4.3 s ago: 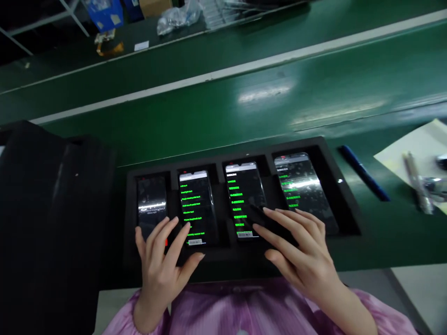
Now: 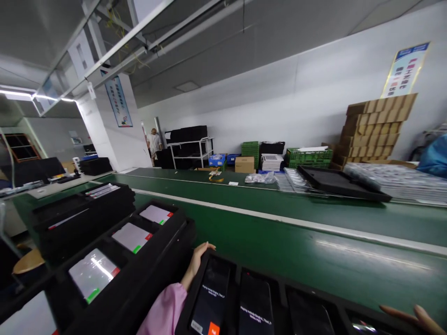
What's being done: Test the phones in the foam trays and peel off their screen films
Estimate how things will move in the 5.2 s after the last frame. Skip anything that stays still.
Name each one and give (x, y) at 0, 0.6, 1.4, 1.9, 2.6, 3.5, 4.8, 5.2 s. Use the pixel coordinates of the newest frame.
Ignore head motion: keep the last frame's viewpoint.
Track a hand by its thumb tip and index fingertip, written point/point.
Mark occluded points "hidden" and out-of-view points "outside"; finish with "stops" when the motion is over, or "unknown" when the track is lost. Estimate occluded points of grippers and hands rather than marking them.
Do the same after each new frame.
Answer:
black foam tray of four phones: (283, 307) (281, 331) (288, 331) stops

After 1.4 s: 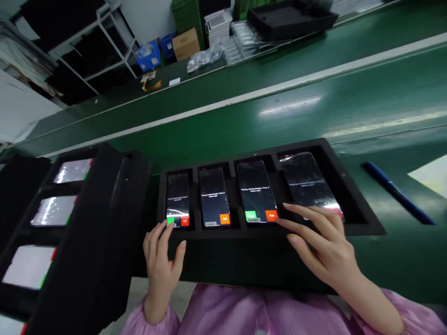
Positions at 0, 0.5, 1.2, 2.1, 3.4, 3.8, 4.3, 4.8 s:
left hand: (182, 240)/(177, 223) (206, 234)/(203, 219) (186, 231)/(178, 215) (194, 183)/(194, 175) (174, 194)/(174, 187) (205, 192)/(206, 183) (191, 199)/(191, 183) (164, 225)/(156, 207)
right hand: (291, 228)/(277, 220) (300, 230)/(283, 213) (345, 227)/(322, 216) (259, 176)/(255, 166) (252, 181)/(248, 175) (250, 180)/(246, 176) (300, 183)/(289, 162) (273, 206)/(265, 201)

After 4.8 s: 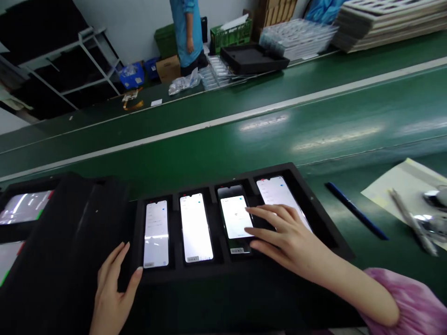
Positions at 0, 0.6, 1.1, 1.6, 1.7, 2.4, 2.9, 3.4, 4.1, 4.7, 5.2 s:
black foam tray of four phones: (218, 225) (216, 215) (276, 137) stops
black foam tray of four phones: (17, 234) (17, 234) (218, 223) (224, 231) stops
clear plastic sheet: hidden hidden hidden hidden hidden hidden (285, 235) (284, 223) (229, 202) (240, 209) (255, 262)
clear screen film with label: hidden hidden (289, 219) (289, 219) (289, 219) (289, 219) (289, 219) (289, 219) (278, 184) (276, 185) (285, 221)
left hand: (138, 265)/(129, 242) (135, 258)/(118, 245) (159, 189)/(156, 186) (207, 210)/(207, 206) (222, 208)/(221, 204) (305, 278)/(309, 261) (256, 228)/(272, 233) (253, 214)/(272, 215) (227, 203)/(221, 202) (235, 211)/(231, 214) (235, 258)/(248, 258)
right hand: (251, 236)/(244, 229) (327, 239)/(327, 209) (269, 171)/(270, 165) (274, 188)/(270, 188) (272, 189)/(272, 191) (326, 262)/(319, 271) unknown

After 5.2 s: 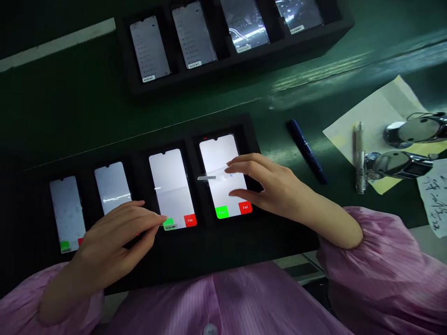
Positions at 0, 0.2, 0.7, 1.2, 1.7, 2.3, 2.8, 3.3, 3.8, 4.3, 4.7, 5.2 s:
clear plastic sheet: (175, 225) (186, 247) (149, 223) (121, 172) (124, 171) (125, 187) (113, 249) (97, 199) (93, 183) (101, 180) (91, 244) (74, 235)
clear screen film with label: (172, 189) (172, 189) (172, 189) (174, 157) (180, 142) (180, 183) (185, 181) stops
clear screen film with label: (115, 195) (115, 195) (115, 195) (115, 195) (115, 195) (115, 195) (115, 195) (110, 200) (106, 156) (125, 175) (96, 195) (79, 203)
left hand: (152, 225)/(163, 224) (159, 249)/(179, 248) (116, 220)/(128, 224) (106, 175)/(113, 173) (113, 175)/(121, 171) (111, 195)/(116, 197) (75, 277)/(94, 276) (70, 212)/(74, 205) (88, 195)/(89, 181) (90, 183)/(91, 177) (80, 242)/(82, 244) (43, 244)/(53, 242)
right hand: (235, 185)/(225, 173) (236, 195)/(229, 183) (200, 231)/(197, 235) (183, 145)/(187, 145) (184, 139)/(200, 140) (191, 188)/(193, 184) unknown

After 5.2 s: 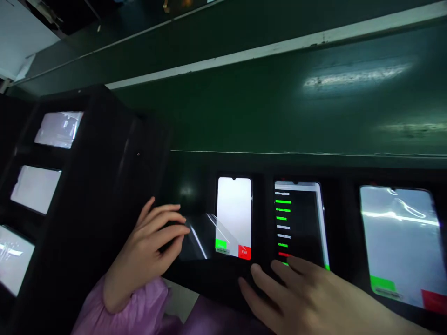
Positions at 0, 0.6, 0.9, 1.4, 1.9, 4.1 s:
clear plastic sheet: (208, 237) (210, 216) (214, 216) (218, 215) (211, 186) hidden
clear screen film with label: (234, 218) (234, 218) (234, 218) (234, 218) (231, 228) (239, 175)
left hand: (177, 232)/(189, 236) (190, 203)/(202, 203) (193, 201)/(204, 200) (197, 193)/(207, 194) (204, 185)/(216, 167) (193, 214)/(203, 202)
right hand: (258, 294)/(239, 274) (259, 204)/(250, 188) (245, 197)/(238, 181) (310, 278)/(297, 257) (248, 222)/(248, 230) (256, 177)/(263, 180)

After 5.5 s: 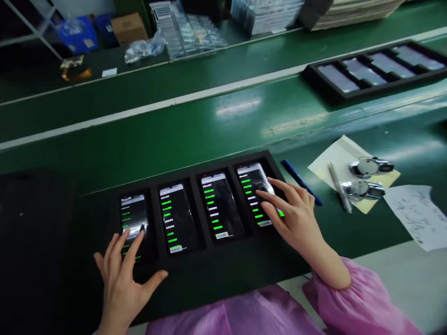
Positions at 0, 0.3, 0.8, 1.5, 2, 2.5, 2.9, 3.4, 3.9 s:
left hand: (159, 256)/(143, 232) (162, 230)/(152, 213) (131, 233)/(123, 219) (161, 255)/(153, 233) (159, 258)/(150, 236) (169, 243)/(165, 223) (158, 269)/(161, 247) (138, 274)/(135, 255) (162, 271)/(154, 247)
right hand: (265, 200)/(258, 192) (238, 199)/(235, 189) unknown

